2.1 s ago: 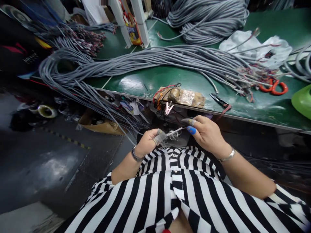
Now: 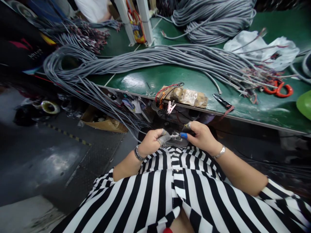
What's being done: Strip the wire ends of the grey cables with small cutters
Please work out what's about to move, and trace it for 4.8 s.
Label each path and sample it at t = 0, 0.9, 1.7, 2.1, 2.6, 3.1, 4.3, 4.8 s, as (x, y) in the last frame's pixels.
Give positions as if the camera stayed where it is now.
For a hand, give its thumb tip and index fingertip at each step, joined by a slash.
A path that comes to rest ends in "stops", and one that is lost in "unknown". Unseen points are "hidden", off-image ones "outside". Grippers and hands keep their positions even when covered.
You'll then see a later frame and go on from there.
grey cable with exposed wire ends: (173, 136) (174, 134) (176, 138) (174, 128) (175, 130) (172, 127) (168, 131) (164, 135)
left hand: (170, 137)/(168, 141) (173, 138)/(173, 139) (174, 142)/(173, 144) (174, 135)/(171, 135) (176, 137)/(171, 135) (173, 132)/(168, 132) (164, 131)/(165, 129) (163, 125)/(160, 129)
right hand: (183, 134)/(189, 135) (185, 132)/(186, 132) (185, 128)/(187, 130) (185, 132)/(188, 132) (179, 131)/(183, 122) (174, 127)/(178, 121) (172, 137)/(173, 131) (171, 144)/(168, 139)

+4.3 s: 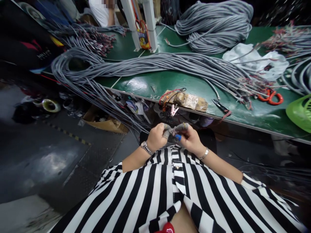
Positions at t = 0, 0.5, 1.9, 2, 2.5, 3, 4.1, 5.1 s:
grey cable with exposed wire ends: (172, 131) (168, 136) (171, 129) (172, 128) (164, 123) (168, 127) (168, 116) (168, 132)
left hand: (168, 132)/(169, 130) (167, 126)/(164, 130) (155, 118)/(157, 118) (168, 130)/(168, 126) (164, 125)/(162, 125) (165, 131)/(166, 135) (167, 116)/(168, 121) (165, 132)/(166, 136)
right hand: (175, 137)/(176, 132) (174, 143)/(171, 139) (179, 130)/(178, 128) (180, 129)/(179, 127) (179, 135)/(180, 138) (179, 131)/(175, 124) (177, 105)/(176, 114) (183, 106)/(176, 115)

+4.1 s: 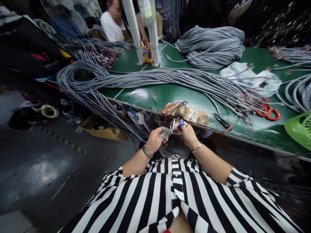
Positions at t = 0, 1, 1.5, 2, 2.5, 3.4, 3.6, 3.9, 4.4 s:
grey cable with exposed wire ends: (171, 131) (170, 148) (171, 139) (171, 134) (173, 139) (172, 146) (168, 141) (169, 135) (171, 132)
left hand: (170, 131)/(170, 135) (168, 148)/(168, 151) (169, 141)/(169, 143) (171, 135)/(170, 138) (171, 141)/(170, 144) (167, 152)/(170, 154) (166, 147)/(167, 145) (170, 139)/(169, 137) (172, 135)/(170, 136)
right hand: (179, 120)/(178, 128) (185, 120)/(178, 128) (179, 120)/(175, 128) (178, 119)/(179, 127) (181, 120)/(176, 128) (183, 134)/(185, 135) (189, 127)/(189, 133) (180, 123)/(177, 132) (179, 119)/(177, 127)

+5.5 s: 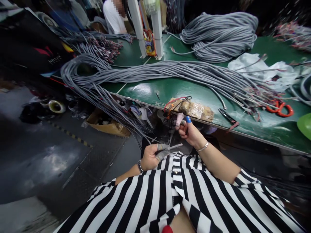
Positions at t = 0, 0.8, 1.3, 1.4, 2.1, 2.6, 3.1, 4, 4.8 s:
grey cable with exposed wire ends: (169, 148) (175, 133) (171, 145) (167, 145) (171, 144) (169, 143) (171, 145) (174, 150) (173, 147)
left hand: (168, 153)/(168, 149) (174, 138)/(174, 135) (169, 149)/(169, 146) (166, 151)/(166, 147) (171, 144)/(171, 142) (168, 144)/(168, 142) (170, 147)/(171, 145) (171, 153)/(171, 150) (171, 151)/(171, 147)
right hand: (187, 116)/(179, 125) (185, 111)/(180, 120) (187, 118)/(183, 126) (185, 124)/(185, 130) (188, 137)/(186, 140) (188, 141)/(190, 140) (189, 141)/(193, 141) (186, 150)/(191, 151) (192, 145)/(194, 145)

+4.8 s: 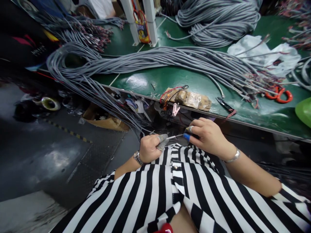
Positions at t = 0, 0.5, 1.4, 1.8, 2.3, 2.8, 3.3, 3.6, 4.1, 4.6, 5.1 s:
grey cable with exposed wire ends: (169, 138) (169, 141) (169, 140) (169, 140) (169, 142) (169, 141) (172, 145) (172, 143) (165, 133) (169, 135) (167, 135)
left hand: (167, 142)/(167, 138) (167, 143)/(169, 139) (167, 143)/(166, 140) (163, 144)/(163, 147) (164, 145)/(165, 146) (165, 146)/(164, 147) (167, 149)/(167, 148) (168, 147)/(168, 144) (166, 136)/(165, 137) (167, 139)/(167, 138) (165, 138)/(166, 136)
right hand: (187, 135)/(190, 135) (184, 139)/(185, 139) (183, 142)/(188, 144) (185, 139)/(192, 140) (184, 140)/(189, 142) (182, 139)/(185, 143) (179, 138)/(184, 143) (179, 142)/(179, 141) (175, 136)/(176, 133) (173, 136)/(174, 127) (182, 134)/(182, 129)

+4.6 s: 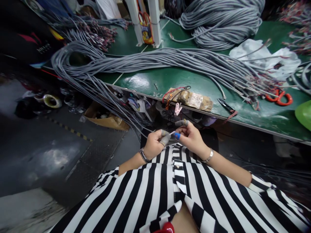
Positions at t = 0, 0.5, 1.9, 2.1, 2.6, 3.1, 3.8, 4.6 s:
grey cable with exposed wire ends: (171, 134) (169, 134) (169, 132) (171, 134) (167, 130) (167, 129) (171, 128) (177, 128)
small cutters with red handles: (228, 107) (228, 107) (228, 107) (228, 107) (228, 107) (228, 107) (233, 104) (189, 132)
left hand: (170, 137)/(169, 137) (167, 137)/(168, 135) (167, 136)/(168, 137) (167, 138)/(169, 135) (166, 133)/(167, 132) (169, 129)/(167, 131) (170, 131)/(168, 132) (179, 131)/(175, 135)
right hand: (176, 135)/(177, 126) (184, 133)/(184, 128) (177, 131)/(179, 135) (179, 134)/(183, 137) (179, 137)/(183, 141) (179, 141)/(179, 144) (234, 106)/(233, 109) (189, 137)/(189, 133)

